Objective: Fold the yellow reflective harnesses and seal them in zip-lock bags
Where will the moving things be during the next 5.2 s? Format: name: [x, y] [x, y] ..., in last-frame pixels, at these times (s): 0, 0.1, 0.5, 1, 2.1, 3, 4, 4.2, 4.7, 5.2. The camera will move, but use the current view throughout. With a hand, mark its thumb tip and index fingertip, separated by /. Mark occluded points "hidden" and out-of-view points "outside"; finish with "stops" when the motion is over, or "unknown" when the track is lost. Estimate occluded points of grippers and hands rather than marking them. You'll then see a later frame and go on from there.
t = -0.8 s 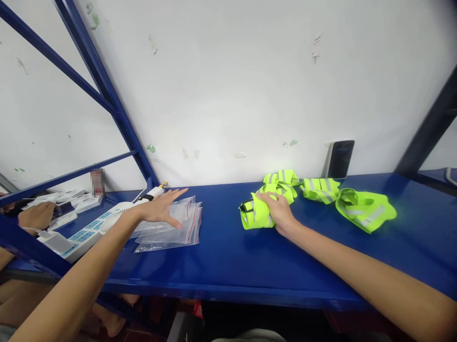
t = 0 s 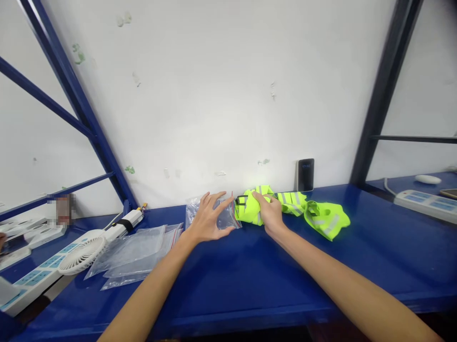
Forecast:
yellow reflective harness: [249, 209] [252, 209] [245, 217] [245, 221] [243, 224] [229, 218] [205, 228] [211, 223] [225, 218] [246, 249]
clear zip-lock bag: [208, 213] [213, 212] [219, 222] [217, 225] [218, 227] [209, 226] [216, 229] [217, 225] [226, 216] [243, 244]
left hand: [232, 227]/[234, 198] [237, 225]/[238, 198] [244, 234]/[236, 200] [242, 236]/[237, 203] [244, 242]/[241, 207] [236, 233]/[230, 201] [240, 240]/[250, 219] [240, 232]/[244, 212] [234, 220]/[222, 196] [227, 214]/[230, 205]
right hand: [253, 192]/[256, 199] [253, 192]/[257, 200] [245, 201]/[250, 206] [244, 205]/[250, 209] [238, 206]/[240, 212] [235, 216]/[237, 210] [235, 235]/[228, 233] [238, 222]/[232, 227] [235, 218]/[236, 219] [253, 203]/[259, 215]

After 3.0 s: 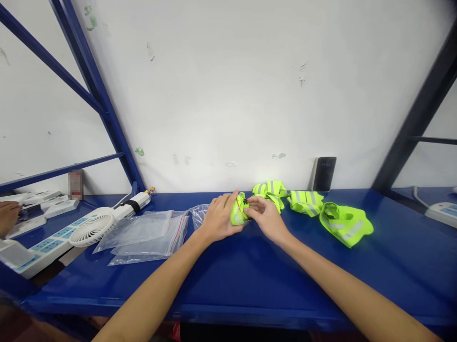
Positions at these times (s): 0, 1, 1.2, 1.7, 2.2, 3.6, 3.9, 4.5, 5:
yellow reflective harness: [238, 210] [212, 218] [220, 213] [235, 210] [256, 244] [244, 242] [240, 235] [249, 250] [250, 247]
clear zip-lock bag: [217, 216] [224, 220] [227, 216] [238, 207] [255, 240] [242, 238] [239, 233] [246, 247] [246, 245]
left hand: [244, 226]/[240, 192] [248, 234]/[261, 213] [250, 226]/[257, 206] [244, 212]/[234, 186] [237, 206]/[240, 197] [237, 206]/[231, 190] [234, 209]/[231, 199] [247, 219]/[246, 220] [240, 214]/[239, 216]
right hand: [246, 209]/[248, 203] [243, 229]/[236, 226] [249, 215]/[242, 219] [246, 211]/[246, 212] [268, 197]/[272, 210] [246, 208]/[240, 204] [245, 209]/[244, 207] [249, 217]/[250, 225] [252, 220]/[251, 221]

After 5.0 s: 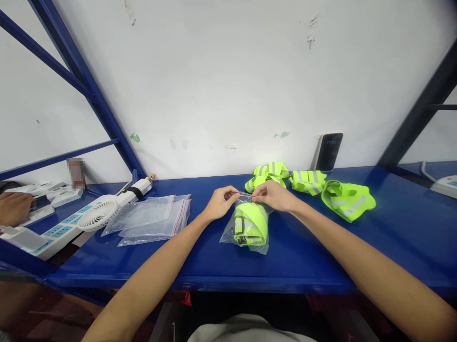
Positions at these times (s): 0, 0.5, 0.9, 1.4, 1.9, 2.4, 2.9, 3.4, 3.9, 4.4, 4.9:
right hand: [253, 200]/[252, 201] [250, 196]/[248, 199] [249, 196]/[249, 200] [248, 197]/[245, 200] [247, 198]/[247, 201] [247, 196]/[245, 198] stops

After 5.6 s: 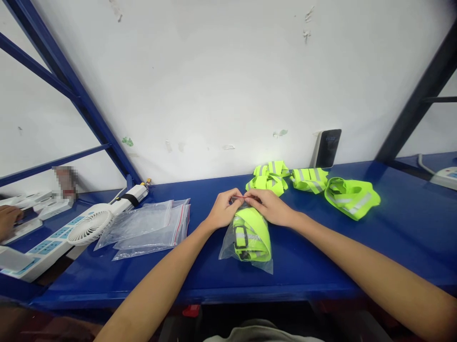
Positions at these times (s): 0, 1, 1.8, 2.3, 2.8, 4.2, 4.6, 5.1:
yellow reflective harness: [252, 236] [251, 235] [229, 226] [200, 164] [175, 181] [170, 183] stops
clear zip-lock bag: [248, 235] [247, 232] [227, 222] [194, 161] [173, 181] [168, 183] stops
yellow reflective harness: [267, 184] [267, 184] [267, 184] [267, 184] [267, 184] [240, 206] [236, 209] [240, 204]
left hand: [244, 199]/[243, 205] [243, 198]/[242, 205] [225, 193]/[228, 198] [175, 154]/[177, 157] [171, 176]/[171, 170] [227, 194]/[231, 192] [230, 196]/[231, 190] [229, 192]/[235, 192]
right hand: [247, 199]/[246, 205] [250, 200]/[255, 206] [252, 194]/[271, 200] [263, 181]/[274, 191] [249, 224]/[251, 217] [251, 193]/[253, 198] [244, 217]/[242, 196] [248, 209]/[240, 183]

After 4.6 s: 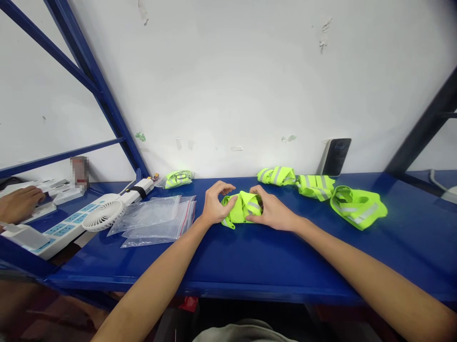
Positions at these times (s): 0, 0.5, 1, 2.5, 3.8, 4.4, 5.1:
yellow reflective harness: [241, 208] [246, 203] [237, 215] [254, 229] [246, 244] [266, 250] [260, 251]
left hand: [236, 195]/[237, 190] [235, 191]/[240, 192] [211, 177]/[212, 191] [253, 212]/[249, 183] [232, 184]/[237, 195] [242, 195]/[242, 190] [231, 181]/[240, 187]
right hand: [248, 217]/[247, 196] [253, 209]/[247, 183] [250, 205]/[244, 195] [262, 190]/[258, 185] [262, 190]/[254, 183] [260, 184]/[253, 191] [252, 196]/[249, 191]

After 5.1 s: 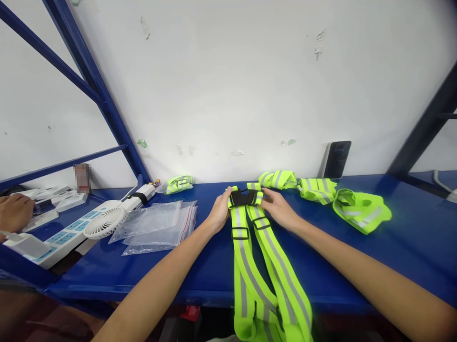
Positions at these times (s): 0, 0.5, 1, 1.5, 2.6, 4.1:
left hand: [232, 186]/[241, 191] [247, 203]/[244, 191] [247, 202]/[243, 193] [248, 206]/[240, 194] [252, 207]/[250, 200] [254, 203]/[250, 197]
right hand: [254, 200]/[250, 195] [255, 198]/[254, 192] [251, 208]/[250, 198] [248, 208]/[248, 198] [251, 206]/[246, 198] [262, 207]/[254, 196]

